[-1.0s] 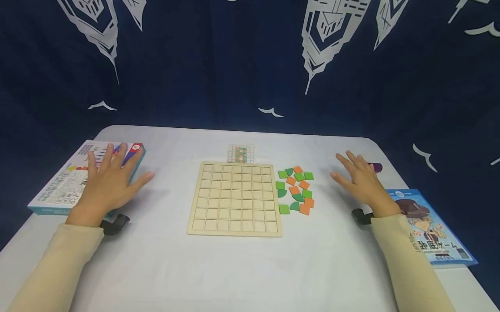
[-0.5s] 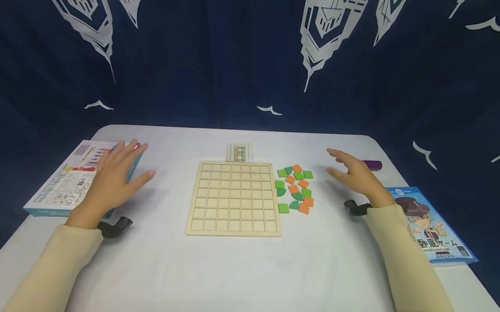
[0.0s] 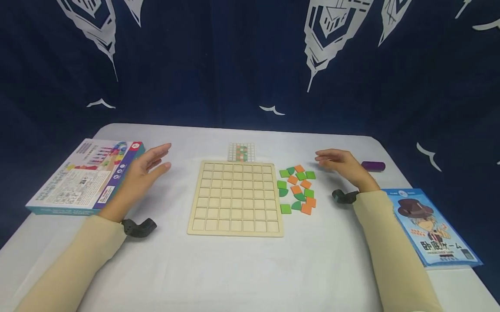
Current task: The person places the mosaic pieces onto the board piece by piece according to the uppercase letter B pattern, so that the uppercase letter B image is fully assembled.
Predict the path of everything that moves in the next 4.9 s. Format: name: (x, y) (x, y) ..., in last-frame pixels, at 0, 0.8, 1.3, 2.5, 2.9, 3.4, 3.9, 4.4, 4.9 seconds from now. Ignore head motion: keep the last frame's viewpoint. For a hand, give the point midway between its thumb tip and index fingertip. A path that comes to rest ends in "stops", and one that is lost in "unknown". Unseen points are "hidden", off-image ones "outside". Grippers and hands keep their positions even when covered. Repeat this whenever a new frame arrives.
orange square tile: (299, 169) (299, 169) (299, 169) (302, 160) (296, 157) (282, 154) (265, 155) (249, 160) (236, 165)
left hand: (176, 154) (189, 160) (201, 178) (204, 183) unknown
right hand: (323, 158) (309, 161) (308, 168) (310, 163) (303, 159) (289, 156) (273, 157) (257, 161) (244, 166)

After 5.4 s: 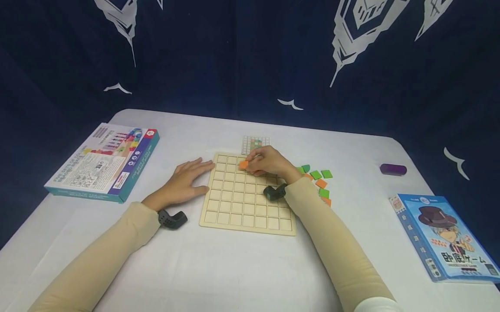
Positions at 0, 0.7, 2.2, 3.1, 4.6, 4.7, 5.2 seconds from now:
right hand: (252, 166) (249, 170) (291, 160) (333, 154) (336, 174) stops

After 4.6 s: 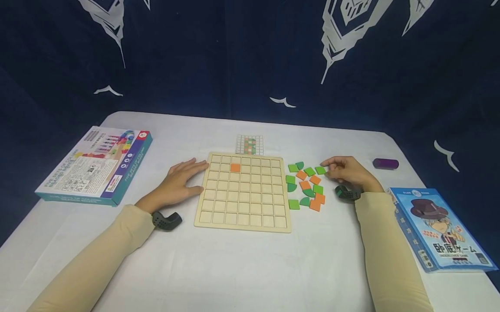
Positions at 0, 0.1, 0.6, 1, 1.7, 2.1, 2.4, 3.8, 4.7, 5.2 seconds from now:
light green square tile: (320, 170) (320, 170) (319, 168) (315, 164) (298, 158) (287, 158) (279, 157) (248, 166) stops
right hand: (329, 170) (329, 170) (328, 169) (324, 166) (307, 161) (296, 160) (288, 158) (257, 167) stops

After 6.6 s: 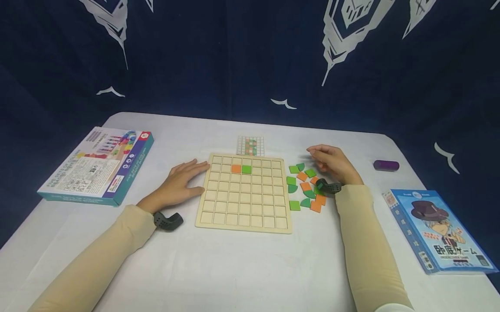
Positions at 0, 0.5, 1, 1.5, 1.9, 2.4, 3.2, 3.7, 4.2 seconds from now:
dark green quarter-circle tile: (301, 166) (301, 166) (301, 166) (301, 167) (302, 167) (303, 160) (298, 152) (283, 156) (274, 159)
right hand: (314, 152) (314, 155) (308, 164) (307, 168) (308, 169) (309, 162) (306, 151) (292, 154) (282, 157)

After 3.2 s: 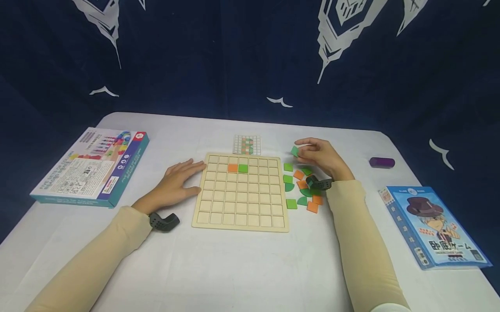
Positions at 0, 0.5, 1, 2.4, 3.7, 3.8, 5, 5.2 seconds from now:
dark green quarter-circle tile: (295, 151) (280, 154) (271, 158) (252, 169) stops
right hand: (302, 149) (288, 153) (279, 156) (260, 169) (286, 168) (292, 168) (297, 170) (297, 170)

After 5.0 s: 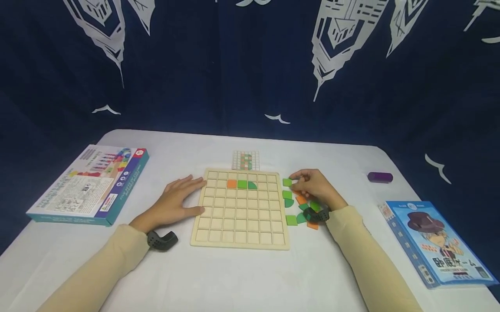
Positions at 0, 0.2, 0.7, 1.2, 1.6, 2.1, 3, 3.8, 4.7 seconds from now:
light green square tile: (287, 182) (288, 182) (287, 181) (282, 179) (272, 181) (254, 187) (233, 193) stops
right hand: (296, 184) (295, 184) (294, 183) (290, 181) (279, 183) (263, 188) (242, 194) (239, 194) (255, 188)

